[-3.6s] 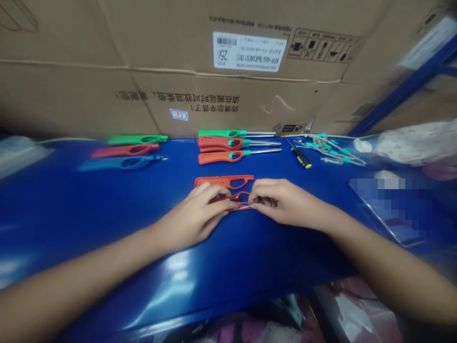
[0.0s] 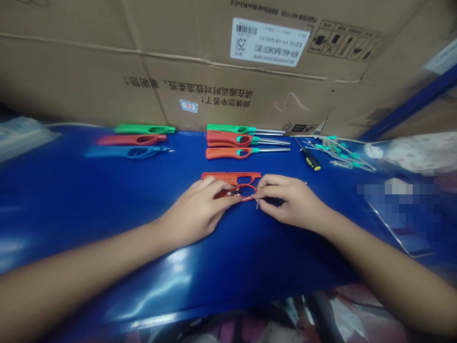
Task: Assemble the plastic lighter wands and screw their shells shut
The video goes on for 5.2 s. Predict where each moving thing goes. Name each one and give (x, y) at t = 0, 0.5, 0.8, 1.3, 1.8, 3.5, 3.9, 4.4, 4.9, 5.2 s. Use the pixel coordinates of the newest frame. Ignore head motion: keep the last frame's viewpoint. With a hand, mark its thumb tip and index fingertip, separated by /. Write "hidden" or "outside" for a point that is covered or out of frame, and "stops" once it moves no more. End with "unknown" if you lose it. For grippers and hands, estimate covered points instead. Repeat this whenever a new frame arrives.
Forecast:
small teal plastic trigger: hidden hidden hidden hidden hidden hidden (326, 150) (314, 142) (276, 170) (275, 171)
right hand: (260, 200)/(254, 203) (260, 200)/(253, 203) (259, 201)/(253, 203) (259, 201)/(253, 203) (260, 201)/(252, 200) (320, 156)/(313, 145) (324, 152)/(320, 145) (313, 135)/(306, 139) (268, 175)/(276, 168) (270, 174)/(272, 173)

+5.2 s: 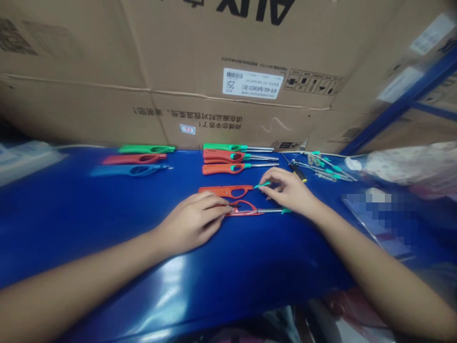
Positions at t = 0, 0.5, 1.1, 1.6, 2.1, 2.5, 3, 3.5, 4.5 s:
small teal plastic trigger: (264, 185) (265, 191) (243, 207) (241, 209) stops
right hand: (260, 188)/(262, 187) (268, 194)/(268, 184) (251, 208)/(251, 209) (250, 210)/(247, 211) (254, 213)/(251, 214) (252, 216)/(254, 220) (250, 213)/(247, 214) (258, 217)/(245, 215) (249, 213)/(248, 216)

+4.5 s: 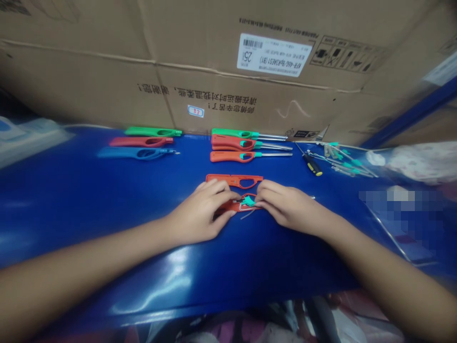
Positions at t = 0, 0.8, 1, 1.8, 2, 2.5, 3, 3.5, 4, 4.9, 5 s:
right hand: (259, 204)/(258, 207) (256, 203)/(257, 205) (257, 203)/(257, 206) (260, 204)/(258, 207) (258, 204)/(259, 207) (258, 203)/(258, 206) (259, 203)/(258, 206) (259, 206)/(258, 209) (255, 204)/(254, 207) (260, 213)/(246, 206) (259, 211)/(246, 207)

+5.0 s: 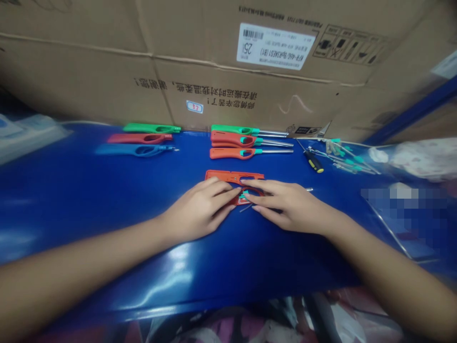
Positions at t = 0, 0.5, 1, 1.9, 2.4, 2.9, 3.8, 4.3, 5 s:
left hand: (234, 205)/(242, 194) (233, 207)/(243, 199) (231, 207)/(243, 199) (232, 194)/(237, 184) (234, 199)/(237, 188) (234, 199)/(237, 191) stops
right hand: (259, 208)/(245, 204) (264, 186)/(253, 180) (342, 174)/(338, 167) (247, 204)/(245, 191) (252, 204)/(250, 204) (246, 194)/(246, 196) stops

